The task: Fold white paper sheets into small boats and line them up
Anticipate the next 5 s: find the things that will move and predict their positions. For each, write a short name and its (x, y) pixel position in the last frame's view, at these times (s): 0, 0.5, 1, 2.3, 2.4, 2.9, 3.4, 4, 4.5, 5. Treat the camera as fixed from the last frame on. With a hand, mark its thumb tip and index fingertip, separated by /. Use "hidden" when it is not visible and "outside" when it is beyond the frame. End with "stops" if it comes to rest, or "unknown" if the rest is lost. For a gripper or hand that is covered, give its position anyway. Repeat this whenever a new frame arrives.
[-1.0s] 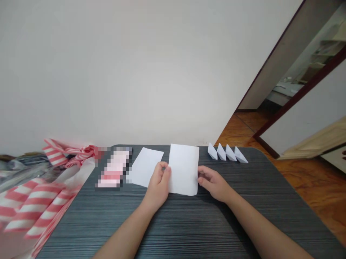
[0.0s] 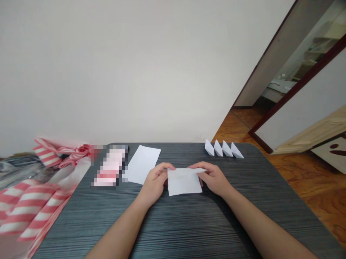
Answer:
white paper sheet: (184, 180) (184, 179) (184, 177) (186, 176) (187, 179) (190, 191) (193, 196) (193, 199) (188, 189) (185, 186)
left hand: (171, 170)/(175, 171) (168, 165)/(174, 164) (173, 169)/(174, 165) (176, 174)/(178, 179) (177, 176)/(177, 184) (179, 181)/(179, 190) (181, 185)/(176, 194) (181, 185)/(174, 194) (177, 177)/(178, 185) (174, 173)/(176, 180)
right hand: (197, 170)/(191, 169) (198, 172)/(189, 172) (202, 166)/(192, 160) (195, 172)/(190, 167) (194, 173)/(189, 167) (190, 179)/(188, 181) (187, 177)/(186, 184) (187, 176)/(187, 183) (188, 177)/(190, 186) (190, 176)/(192, 186)

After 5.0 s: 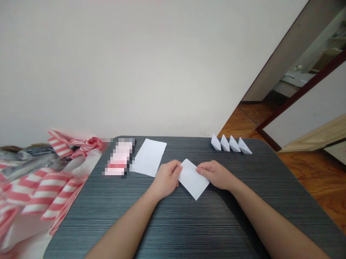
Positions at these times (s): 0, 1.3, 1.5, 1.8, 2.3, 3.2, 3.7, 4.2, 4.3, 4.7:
white paper sheet: (193, 179) (190, 167) (190, 168) (190, 177) (194, 184) (190, 172) (192, 170) stops
left hand: (182, 166)/(183, 173) (178, 161)/(180, 167) (179, 163)/(180, 168) (180, 164)/(181, 170) (188, 173)/(189, 179) (182, 164)/(185, 165) (186, 166)/(184, 159) (187, 167)/(186, 168) (187, 168)/(187, 168) (188, 169)/(189, 169)
right hand: (198, 170)/(200, 179) (202, 163)/(202, 172) (202, 163)/(202, 172) (201, 167)/(201, 176) (199, 166)/(196, 169) (202, 168)/(193, 169) (200, 167)/(193, 162) (204, 162)/(196, 158) (200, 166)/(195, 163) (199, 166)/(195, 165)

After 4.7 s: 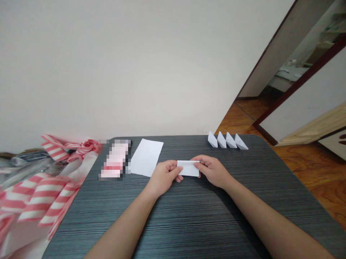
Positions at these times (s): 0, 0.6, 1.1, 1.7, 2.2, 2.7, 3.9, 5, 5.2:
left hand: (183, 167)/(185, 168) (183, 168)/(182, 174) (182, 167)/(182, 176) (180, 165)/(182, 171) (178, 167)/(180, 172) (180, 168)/(181, 174) (184, 171)/(184, 179) (182, 166)/(180, 173) (180, 165)/(180, 172)
right hand: (195, 164)/(191, 164) (195, 163)/(193, 166) (195, 163)/(194, 168) (194, 160)/(194, 167) (190, 162)/(189, 169) (188, 162)/(187, 167) (186, 163)/(184, 168) (193, 161)/(193, 169) (191, 164)/(191, 172)

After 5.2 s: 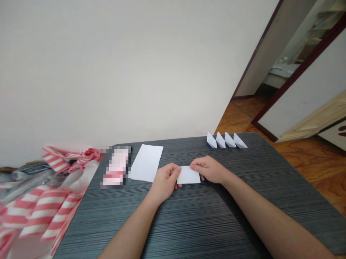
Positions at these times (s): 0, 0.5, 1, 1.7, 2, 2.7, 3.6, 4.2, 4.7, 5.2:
white paper sheet: (189, 175) (191, 177) (187, 173) (186, 171) (185, 171) (187, 174) (187, 172) (187, 168) (187, 169) (187, 171)
right hand: (192, 167)/(193, 174) (192, 165)/(192, 170) (192, 169)/(191, 163) (190, 178)/(189, 181) (189, 184)/(188, 179) (191, 168)/(189, 171) (191, 168)/(192, 171) (192, 165)/(193, 169) (190, 167)/(193, 171) (190, 168)/(193, 172)

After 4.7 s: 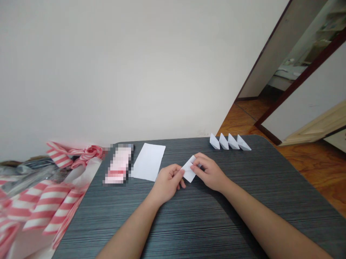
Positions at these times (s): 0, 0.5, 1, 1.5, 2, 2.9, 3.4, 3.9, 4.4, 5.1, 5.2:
left hand: (185, 170)/(186, 176) (187, 171)/(188, 179) (184, 170)/(186, 178) (187, 174)/(187, 181) (185, 170)/(186, 178) (182, 167)/(180, 180) (184, 169)/(183, 180) (183, 173)/(189, 166) (183, 169)/(186, 171) (184, 169)/(184, 178) (184, 168)/(183, 179)
right hand: (193, 167)/(195, 172) (193, 169)/(195, 173) (190, 171)/(188, 158) (190, 172)/(186, 163) (191, 169)/(194, 177) (192, 170)/(195, 176) (192, 169)/(196, 178) (194, 166)/(196, 173) (193, 167)/(190, 160) (192, 168)/(190, 172) (192, 168)/(192, 173)

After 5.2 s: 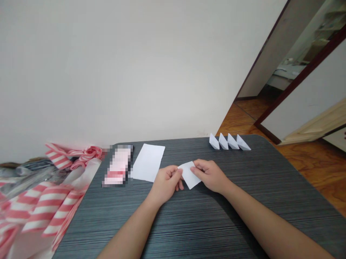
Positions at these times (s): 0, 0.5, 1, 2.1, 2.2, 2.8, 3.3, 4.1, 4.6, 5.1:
white paper sheet: (190, 175) (189, 179) (188, 178) (187, 177) (187, 177) (188, 177) (189, 180) (189, 178) (191, 183) (189, 177)
left hand: (183, 169)/(183, 179) (181, 168)/(183, 178) (180, 166)/(185, 173) (183, 168)/(187, 171) (183, 168)/(186, 172) (182, 168)/(187, 171) (186, 173)/(187, 175) (182, 169)/(185, 177) (185, 174)/(188, 182) (181, 167)/(183, 173)
right hand: (192, 168)/(192, 174) (192, 173)/(183, 170) (191, 176)/(180, 171) (192, 174)/(183, 169) (192, 174)/(183, 170) (191, 170)/(191, 176) (190, 174)/(193, 180) (192, 172)/(193, 178) (190, 175)/(193, 181) (191, 169)/(197, 178)

